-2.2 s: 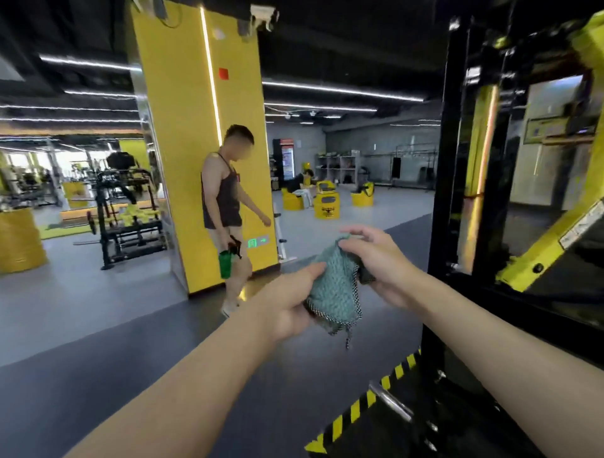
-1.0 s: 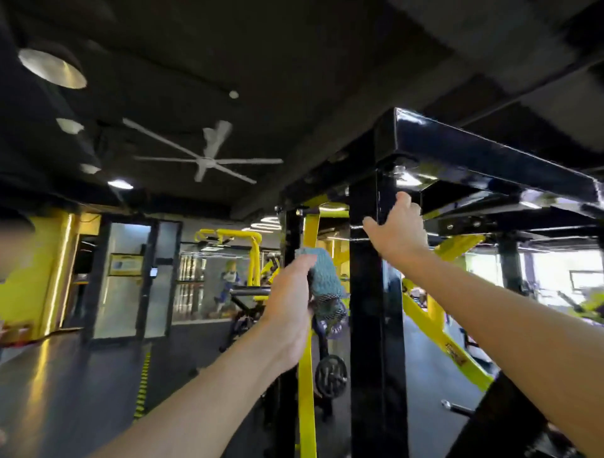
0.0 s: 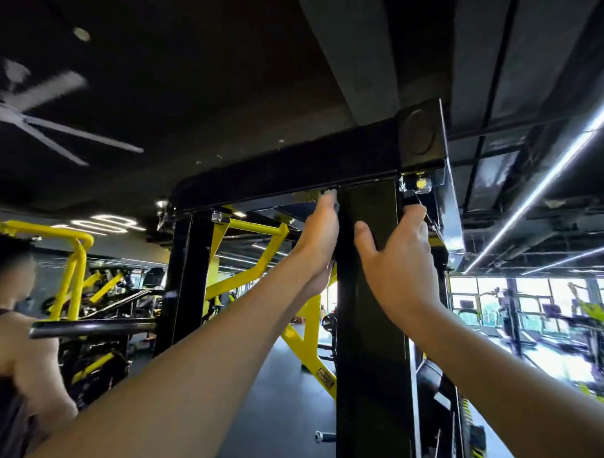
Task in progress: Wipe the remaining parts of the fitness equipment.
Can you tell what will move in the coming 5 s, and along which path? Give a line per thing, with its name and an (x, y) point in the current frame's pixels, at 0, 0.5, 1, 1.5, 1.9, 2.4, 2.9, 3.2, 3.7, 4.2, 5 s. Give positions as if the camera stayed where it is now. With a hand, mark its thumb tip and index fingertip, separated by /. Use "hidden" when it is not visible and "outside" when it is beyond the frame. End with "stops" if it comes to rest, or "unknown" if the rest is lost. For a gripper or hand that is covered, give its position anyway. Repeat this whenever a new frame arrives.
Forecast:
teal cleaning cloth: (334, 200) (277, 255) (207, 252) (204, 229) (149, 243) (171, 238) (173, 244) (181, 244) (150, 277) outside hidden
left hand: (341, 192)/(368, 198) (261, 228)/(296, 238) (190, 257)/(185, 228) (173, 263)/(186, 236) (139, 222)/(157, 222) (171, 227)/(174, 227) (168, 232)/(188, 234) (178, 234)/(195, 233) (152, 281)/(151, 262) outside unknown
right hand: (358, 219)/(394, 212) (259, 263)/(292, 214) (218, 245)/(207, 245) (174, 223)/(193, 229) (134, 232)/(138, 235) (163, 249)/(177, 231) (172, 259)/(180, 239) (174, 262)/(185, 243) (155, 296)/(161, 278) outside unknown

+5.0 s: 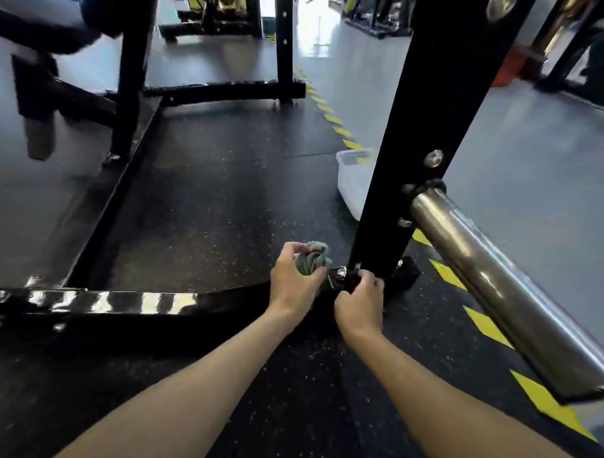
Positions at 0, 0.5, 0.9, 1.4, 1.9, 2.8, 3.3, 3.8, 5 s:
teal cleaning cloth: (312, 258) (350, 265) (353, 277) (358, 280) (176, 246) outside outside (76, 262) (85, 266)
left hand: (327, 266)/(312, 254) (343, 274)/(348, 268) (341, 281)/(352, 273) (347, 289)/(358, 288) (163, 254)/(163, 237) (23, 348)/(37, 320) (19, 352)/(34, 330) (31, 343)/(70, 293) (20, 342)/(70, 292)
right hand: (348, 294)/(357, 270) (359, 299)/(387, 262) (357, 303)/(384, 263) (360, 283)/(366, 268) (168, 250)/(162, 243) outside outside (82, 254)/(72, 253) (90, 255)/(70, 259)

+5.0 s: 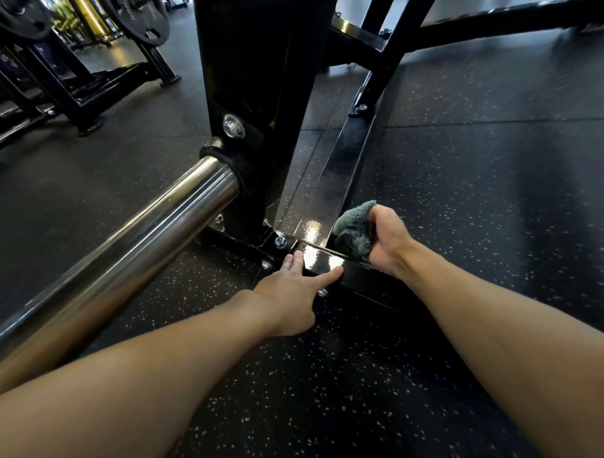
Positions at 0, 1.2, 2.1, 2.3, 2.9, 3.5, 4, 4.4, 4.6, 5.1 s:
teal cleaning cloth: (355, 231) hidden hidden hidden hidden hidden hidden hidden hidden outside

